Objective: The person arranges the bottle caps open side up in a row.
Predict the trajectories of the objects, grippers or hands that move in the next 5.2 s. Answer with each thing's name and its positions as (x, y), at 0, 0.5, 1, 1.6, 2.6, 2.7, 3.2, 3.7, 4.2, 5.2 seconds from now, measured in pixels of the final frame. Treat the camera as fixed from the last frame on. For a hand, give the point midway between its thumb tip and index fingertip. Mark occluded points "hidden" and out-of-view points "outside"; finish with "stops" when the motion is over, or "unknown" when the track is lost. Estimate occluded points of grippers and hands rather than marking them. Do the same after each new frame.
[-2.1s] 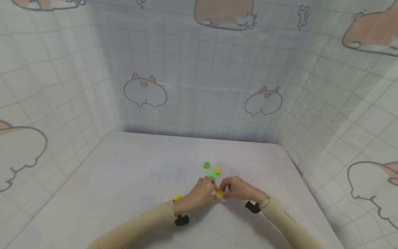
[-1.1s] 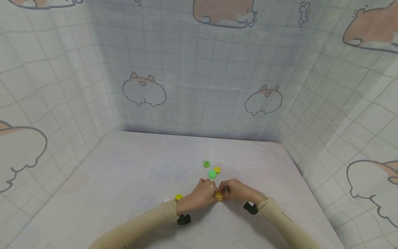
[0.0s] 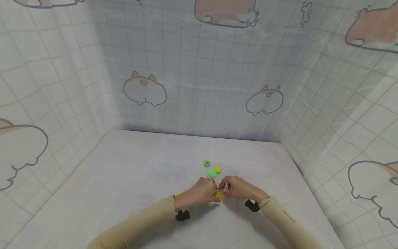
left hand: (214, 199) (211, 187) (204, 176) (204, 174) (206, 177) (206, 177) (205, 178) (204, 178) (203, 177) (204, 171)
right hand: (217, 193) (214, 185) (210, 174) (208, 174) (208, 176) (208, 176) (207, 177) (206, 176) (205, 175) (206, 169)

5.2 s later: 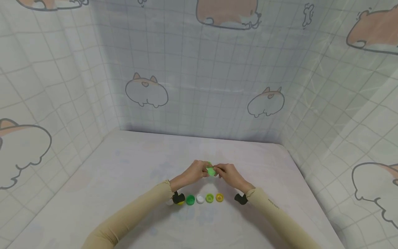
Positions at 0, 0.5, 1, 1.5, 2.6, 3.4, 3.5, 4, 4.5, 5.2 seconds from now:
mint green bottle cap: (211, 172) (210, 172) (209, 176) (211, 177) (229, 192) (229, 198) stops
left hand: (206, 173) (205, 176) (203, 180) (204, 181) (223, 195) (222, 204) (222, 204) (222, 204) (222, 206) (219, 198)
right hand: (208, 171) (205, 175) (205, 178) (207, 180) (225, 195) (225, 201) (226, 201) (225, 201) (225, 202) (219, 196)

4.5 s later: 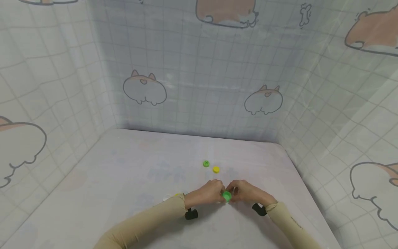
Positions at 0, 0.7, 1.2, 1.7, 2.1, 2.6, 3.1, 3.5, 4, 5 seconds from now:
left hand: (220, 203) (218, 195) (210, 189) (208, 177) (210, 170) (210, 169) (209, 171) (209, 172) (209, 172) (210, 178)
right hand: (223, 199) (217, 193) (212, 187) (214, 177) (214, 169) (213, 169) (212, 170) (212, 171) (211, 171) (212, 177)

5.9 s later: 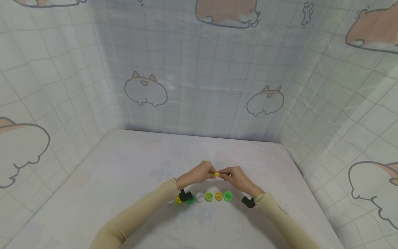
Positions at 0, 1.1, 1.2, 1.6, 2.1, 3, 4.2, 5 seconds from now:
yellow bottle cap: (217, 174) (216, 173) (216, 172) (216, 172) (219, 175) (235, 184) (239, 195) (239, 195)
left hand: (212, 178) (211, 175) (211, 174) (211, 177) (214, 179) (230, 188) (231, 200) (233, 200)
right hand: (213, 176) (214, 172) (213, 173) (213, 175) (215, 177) (232, 188) (236, 198) (233, 195)

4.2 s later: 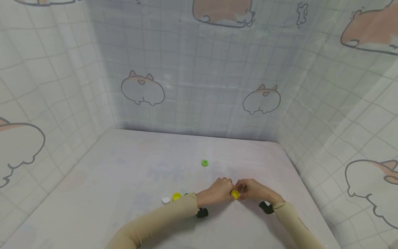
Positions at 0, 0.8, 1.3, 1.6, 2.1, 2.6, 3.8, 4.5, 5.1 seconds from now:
left hand: (227, 200) (229, 199) (215, 189) (207, 181) (200, 175) (197, 166) (196, 166) (198, 168) (200, 171)
right hand: (232, 197) (230, 194) (218, 184) (213, 179) (206, 172) (203, 167) (200, 164) (201, 166) (202, 169)

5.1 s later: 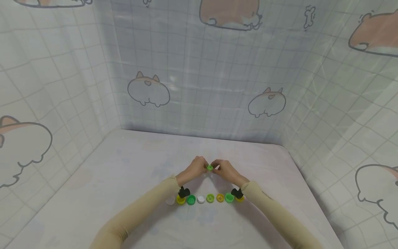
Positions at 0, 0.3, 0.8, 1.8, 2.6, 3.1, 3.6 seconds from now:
lime green bottle cap: (210, 168) (210, 170) (212, 170) (211, 170) (217, 173) (235, 178) (251, 186)
left hand: (203, 172) (204, 174) (206, 172) (205, 173) (212, 177) (229, 182) (244, 190)
right hand: (206, 170) (206, 171) (206, 172) (206, 172) (213, 176) (231, 181) (247, 188)

